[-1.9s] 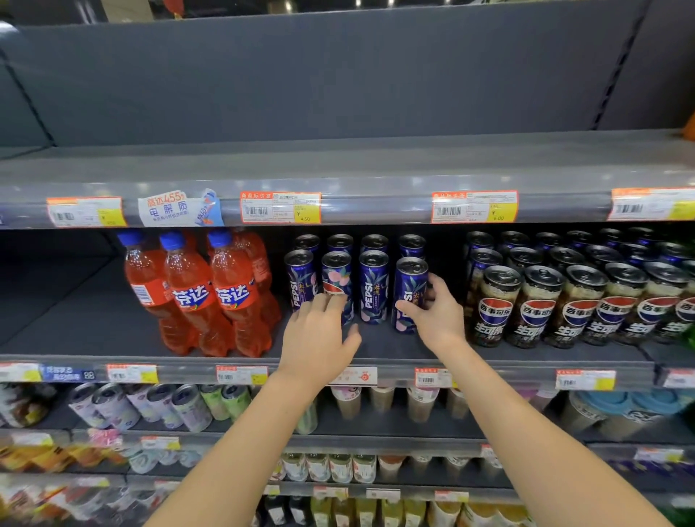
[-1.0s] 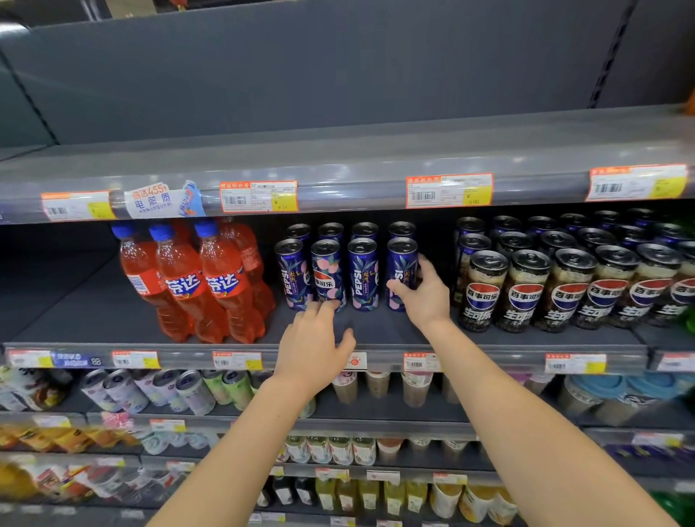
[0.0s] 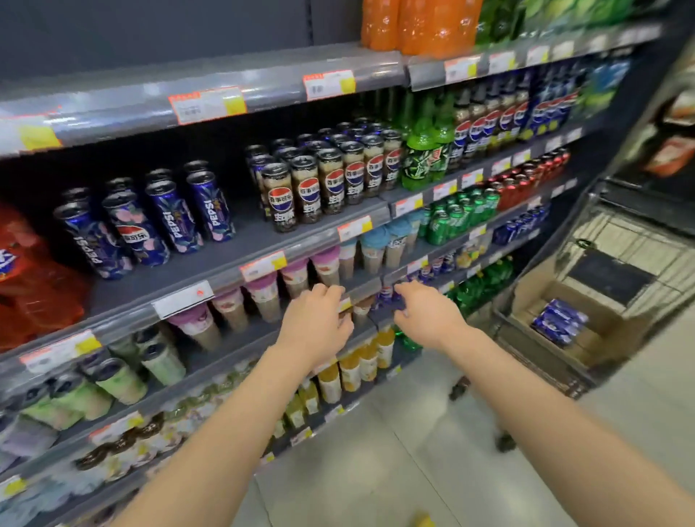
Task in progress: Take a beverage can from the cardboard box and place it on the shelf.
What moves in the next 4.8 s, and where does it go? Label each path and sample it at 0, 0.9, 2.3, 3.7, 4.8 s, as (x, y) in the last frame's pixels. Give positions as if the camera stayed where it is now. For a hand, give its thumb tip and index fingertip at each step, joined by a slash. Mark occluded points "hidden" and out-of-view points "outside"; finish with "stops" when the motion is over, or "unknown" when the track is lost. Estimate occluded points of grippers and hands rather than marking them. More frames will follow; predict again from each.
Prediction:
blue peach Pepsi can: (551, 331) (551, 331) (551, 331) (550, 344) (579, 262)
blue peach Pepsi can: (557, 324) (557, 324) (557, 324) (555, 335) (602, 244)
left hand: (350, 311)/(342, 286) outside/(680, 327) (596, 287)/(575, 291) (554, 334)/(535, 339) (592, 261)/(564, 253)
right hand: (398, 309)/(397, 289) outside (598, 284)/(591, 285) (546, 333)/(544, 322) (600, 247)/(595, 235)

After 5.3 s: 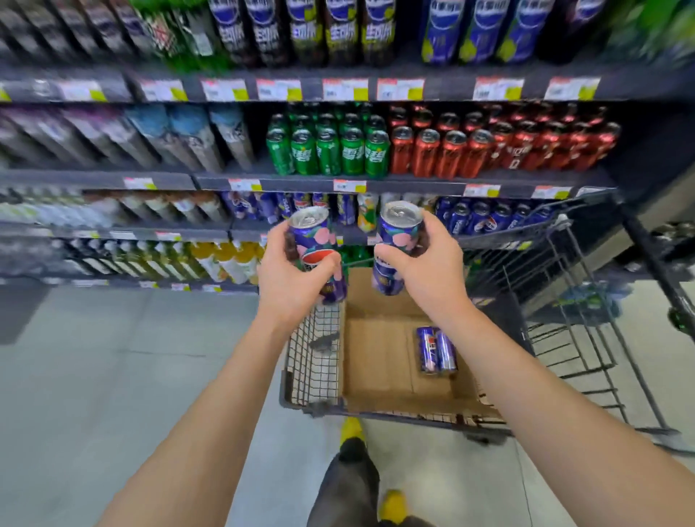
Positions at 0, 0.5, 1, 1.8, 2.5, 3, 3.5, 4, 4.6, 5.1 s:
blue peach Pepsi can: (318, 253) (39, 270) outside outside outside outside outside outside outside outside
blue peach Pepsi can: (395, 248) (109, 249) outside outside outside outside outside outside outside outside
left hand: (335, 258)/(305, 226) (77, 262)/outside outside outside outside outside outside outside outside outside
right hand: (375, 243)/(398, 213) (107, 228)/(151, 155) outside outside outside outside outside outside outside outside

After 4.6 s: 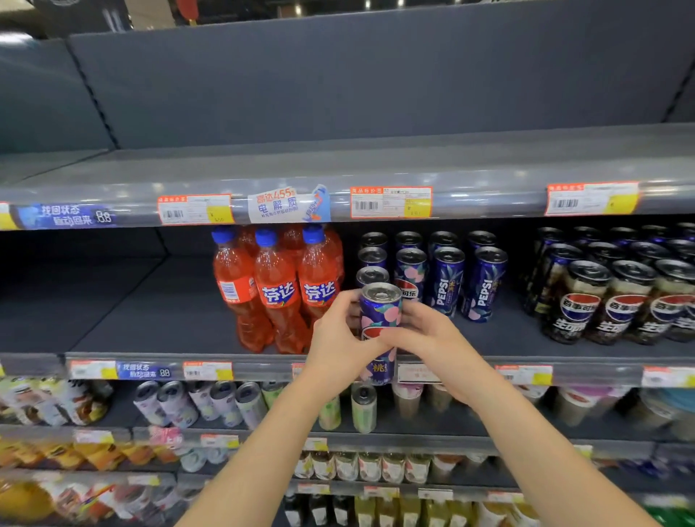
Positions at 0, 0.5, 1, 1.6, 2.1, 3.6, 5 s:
blue peach Pepsi can: (380, 332) (414, 312) (412, 308) (415, 305) (415, 304) hidden hidden
blue peach Pepsi can: (370, 280) (370, 280) (389, 310) (394, 310) (404, 306) hidden hidden
left hand: (394, 337)/(374, 297) (398, 331)/(379, 287) (383, 341)/(369, 307) (382, 337)/(366, 306) (388, 342)/(377, 311) unknown
right hand: (379, 339)/(375, 308) (398, 307)/(409, 286) (400, 311)/(415, 291) (406, 312)/(420, 293) (413, 318)/(433, 293) unknown

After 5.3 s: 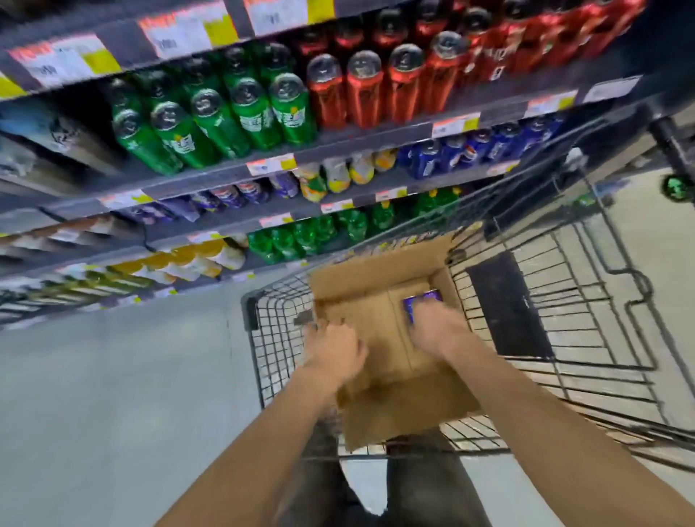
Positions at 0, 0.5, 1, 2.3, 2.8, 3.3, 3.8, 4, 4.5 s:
blue peach Pepsi can: (414, 312) (414, 312) (417, 321) (364, 311) (211, 340) outside outside outside outside
blue peach Pepsi can: (432, 300) (432, 300) (433, 309) (401, 299) (267, 279) outside hidden hidden hidden
left hand: (361, 339)/(346, 330) (403, 344)/(389, 334) (421, 315)/(408, 317) (384, 320)/(353, 298) (234, 345)/(173, 332) outside unknown
right hand: (413, 323)/(418, 317) (437, 329)/(442, 319) (431, 311)/(439, 296) (386, 304)/(395, 286) (241, 300)/(252, 245) outside unknown

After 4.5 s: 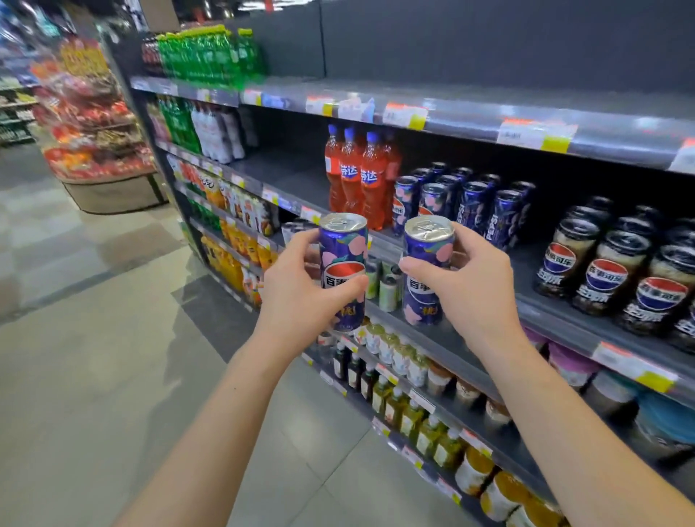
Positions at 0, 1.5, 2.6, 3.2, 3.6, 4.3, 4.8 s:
blue peach Pepsi can: (404, 204) (404, 204) (404, 204) (404, 204) (404, 206) (407, 213) (413, 216)
blue peach Pepsi can: (343, 272) (386, 194) (451, 226) (492, 228) (488, 235) stops
blue peach Pepsi can: (426, 271) (455, 223) (454, 217) stops
left hand: (364, 278)/(331, 232) (391, 200)/(391, 175) (451, 233)/(459, 204) (430, 207)/(431, 196) (408, 209)/(410, 198) (401, 216)/(386, 199) (402, 219)/(394, 205)
right hand: (406, 260)/(419, 229) (444, 214)/(477, 206) (440, 221)/(469, 209) (480, 218)/(515, 210) (477, 228)/(508, 221) (475, 227)/(508, 220) (474, 224)/(521, 225)

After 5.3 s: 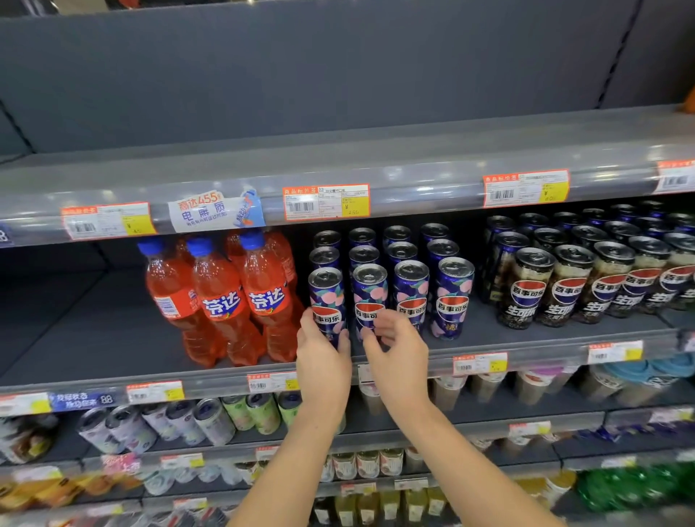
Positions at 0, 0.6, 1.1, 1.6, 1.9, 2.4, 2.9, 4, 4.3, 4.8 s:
left hand: (341, 330)/(313, 308) (345, 328)/(313, 307) (343, 331)/(314, 307) (343, 332)/(313, 308) (344, 331)/(317, 312) (343, 331)/(317, 312) (343, 333)/(312, 312) (376, 335)/(352, 327) (349, 335)/(324, 329) (342, 330)/(316, 316)
right hand: (365, 329)/(375, 311) (357, 329)/(376, 321) (360, 326)/(382, 314) (356, 331)/(382, 312) (359, 332)/(383, 313) (358, 333)/(382, 314) (363, 332)/(383, 317) (398, 329)/(417, 318) stops

